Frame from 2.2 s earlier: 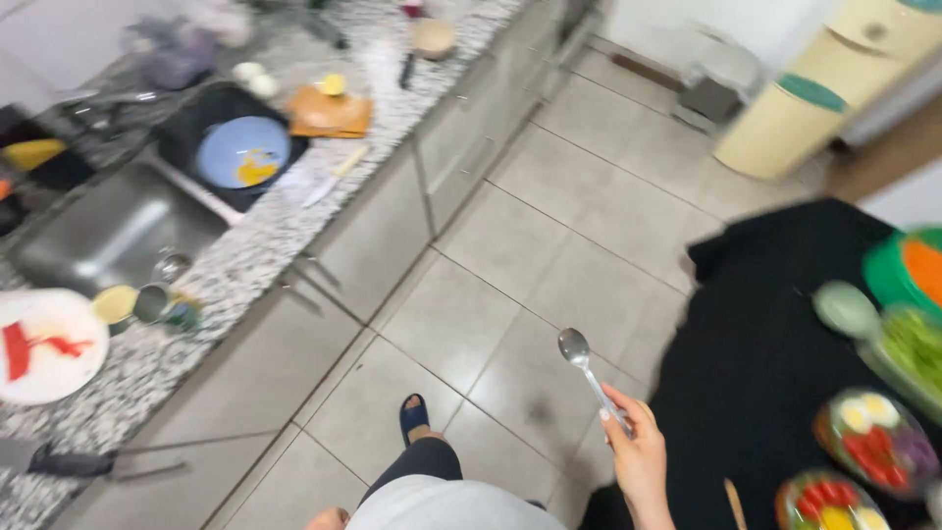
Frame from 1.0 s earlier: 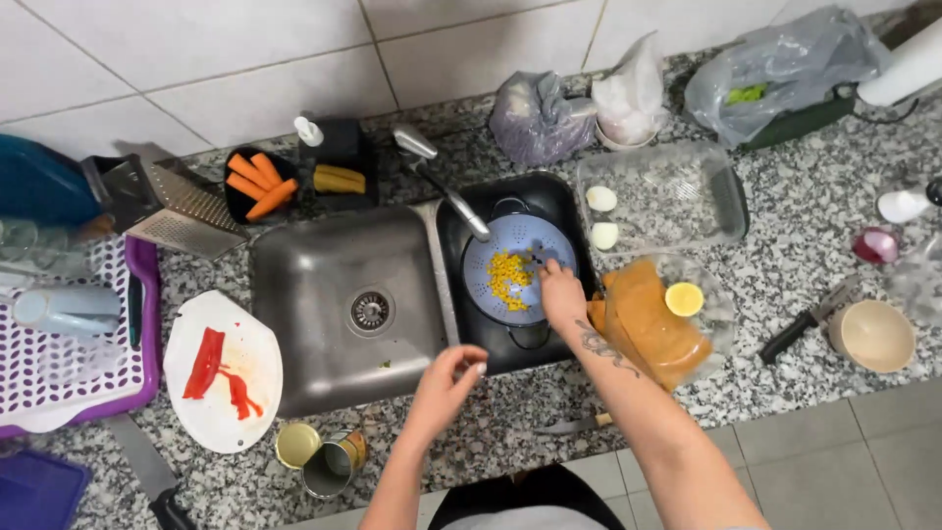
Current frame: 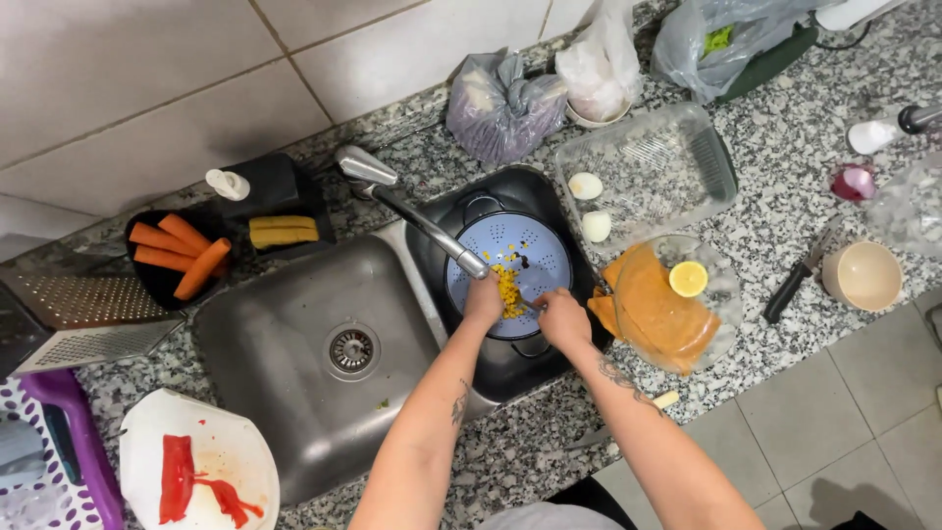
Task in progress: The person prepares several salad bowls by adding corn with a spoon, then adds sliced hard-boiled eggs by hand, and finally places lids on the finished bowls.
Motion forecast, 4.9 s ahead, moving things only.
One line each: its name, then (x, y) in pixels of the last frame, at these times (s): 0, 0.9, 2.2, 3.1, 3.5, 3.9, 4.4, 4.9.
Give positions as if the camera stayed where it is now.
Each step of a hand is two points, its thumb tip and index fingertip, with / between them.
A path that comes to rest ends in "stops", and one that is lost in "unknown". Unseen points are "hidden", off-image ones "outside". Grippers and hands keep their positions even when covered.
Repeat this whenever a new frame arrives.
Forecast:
metal spoon with gray handle: (527, 303) (528, 309) outside outside outside outside outside outside
spoonful of corn kernels: hidden (506, 304) outside outside outside outside hidden hidden
left hand: (496, 303)/(494, 280) (491, 279)/(498, 292) (804, 501)/(826, 505) outside outside outside outside outside
right hand: (545, 313)/(537, 307) (542, 316)/(533, 313) outside outside outside outside outside outside

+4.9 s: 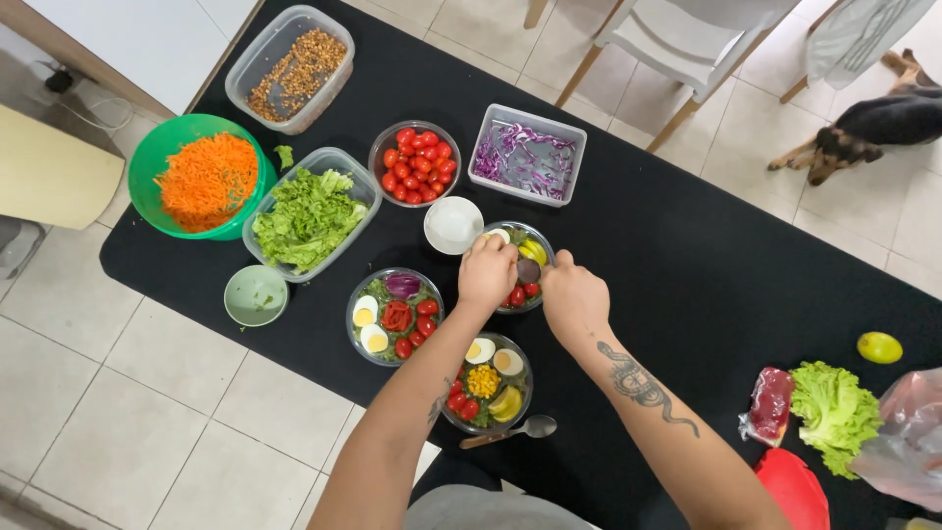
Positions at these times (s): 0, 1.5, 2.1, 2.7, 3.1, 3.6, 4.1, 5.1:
metal spoon with gray handle: (537, 274) outside outside outside outside outside outside outside
left hand: (513, 265)/(509, 262) outside outside outside outside outside outside outside
right hand: (558, 286)/(554, 280) outside outside outside outside outside outside outside

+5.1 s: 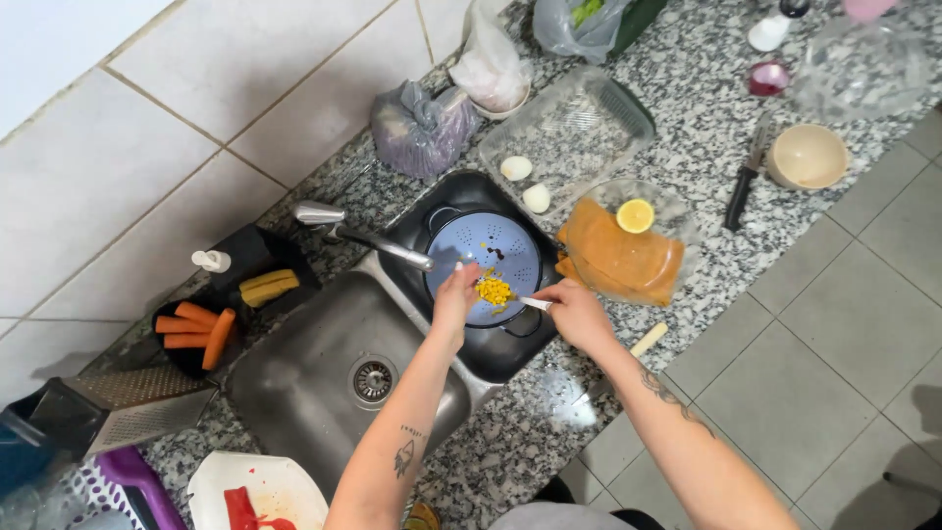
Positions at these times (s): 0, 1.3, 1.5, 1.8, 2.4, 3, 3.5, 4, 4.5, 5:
metal spoon with gray handle: (525, 300) outside outside outside outside outside outside outside outside outside
spoonful of corn kernels: (495, 290) outside outside outside outside outside outside outside outside outside
left hand: (466, 263)/(480, 264) outside outside outside outside outside outside outside outside outside
right hand: (553, 307)/(537, 297) outside outside outside outside outside outside outside outside outside

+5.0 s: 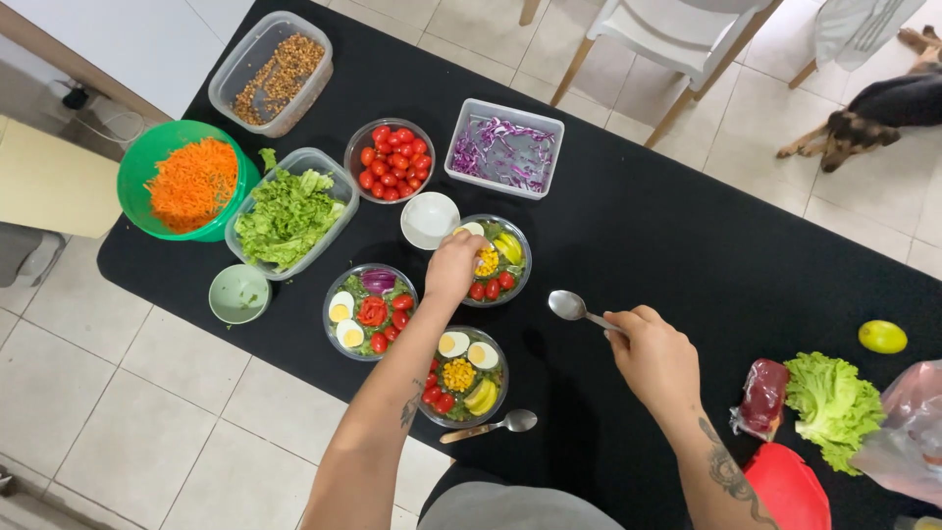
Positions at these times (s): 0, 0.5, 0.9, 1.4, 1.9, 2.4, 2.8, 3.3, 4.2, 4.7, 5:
metal spoon with gray handle: (589, 315) (595, 318) (596, 319) (600, 325) (601, 329) (610, 352) (626, 380) (624, 398) (664, 394) (658, 393) (650, 392)
left hand: (478, 262)/(484, 250) (487, 262)/(488, 253) (485, 261)/(487, 256) (479, 262)/(485, 253) (482, 262)/(486, 255) (486, 263)/(485, 257) (454, 347)/(450, 352) (447, 383)/(450, 373) (414, 259)/(422, 269) (410, 260)/(410, 267) (470, 266)/(468, 268)
right hand: (616, 336)/(608, 319) (622, 340)/(615, 324) (626, 340)/(617, 323) (627, 347)/(618, 329) (627, 350)/(620, 335) (639, 374)/(631, 358) (652, 405)/(648, 382) (654, 423)/(646, 398) (683, 423)/(682, 400) (676, 421)/(675, 399) (671, 419)/(669, 397)

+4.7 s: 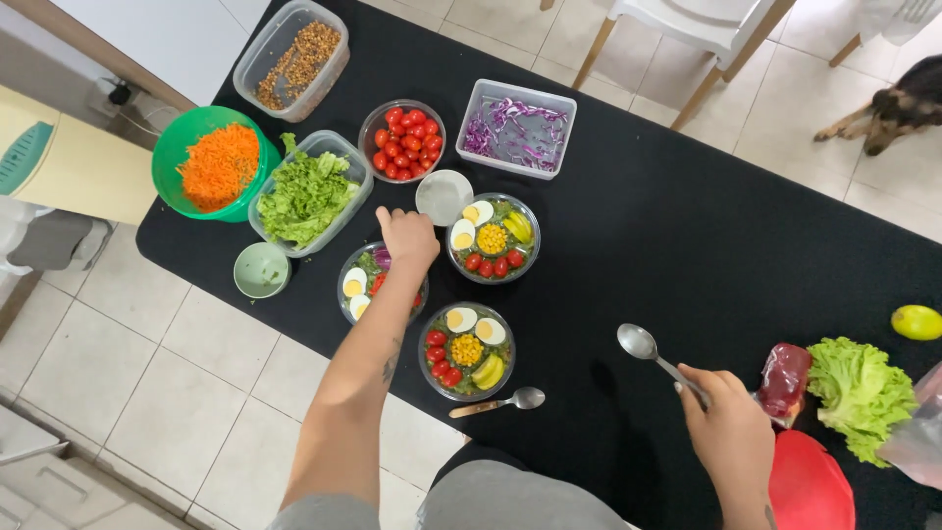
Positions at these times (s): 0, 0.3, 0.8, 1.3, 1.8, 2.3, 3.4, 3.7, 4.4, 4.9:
metal spoon with gray handle: (664, 364) (654, 361) (657, 366) (652, 387) outside outside outside outside outside outside
left hand: (422, 235)/(423, 242) (480, 240)/(479, 242) (481, 235)/(488, 233) (427, 281)/(425, 278) outside outside outside outside outside outside
right hand: (681, 391)/(682, 370) (675, 388)/(674, 368) (678, 393)/(676, 373) (675, 423)/(673, 400) outside outside outside outside outside outside

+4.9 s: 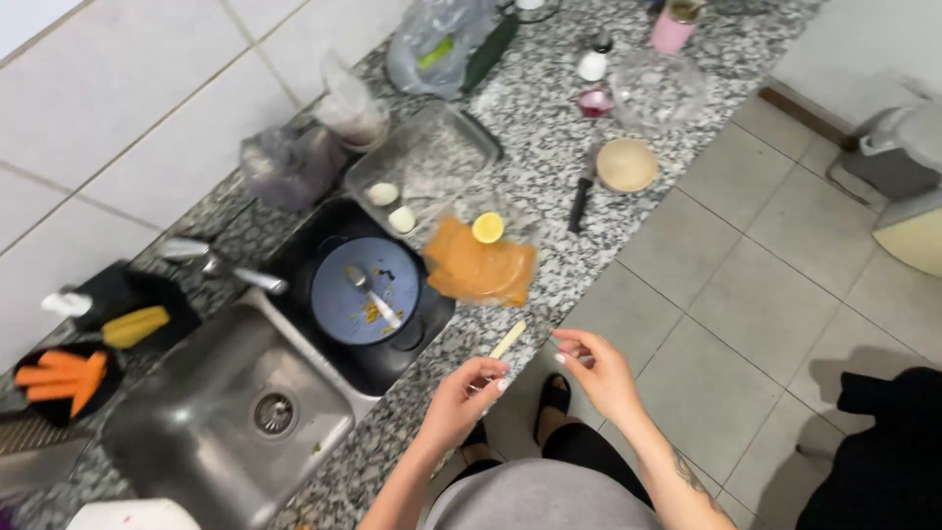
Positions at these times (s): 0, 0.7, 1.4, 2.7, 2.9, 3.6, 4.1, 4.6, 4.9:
white paper towel sheet: hidden hidden outside outside outside (699, 133) outside outside outside
left hand: (501, 380)/(508, 374) (767, 148)/(753, 138) outside outside (674, 3)/outside (627, 134)/(623, 124) outside outside outside
right hand: (561, 356)/(555, 338) (832, 233)/(825, 220) outside outside outside (839, 77)/(787, 92) outside/(892, 351) outside outside

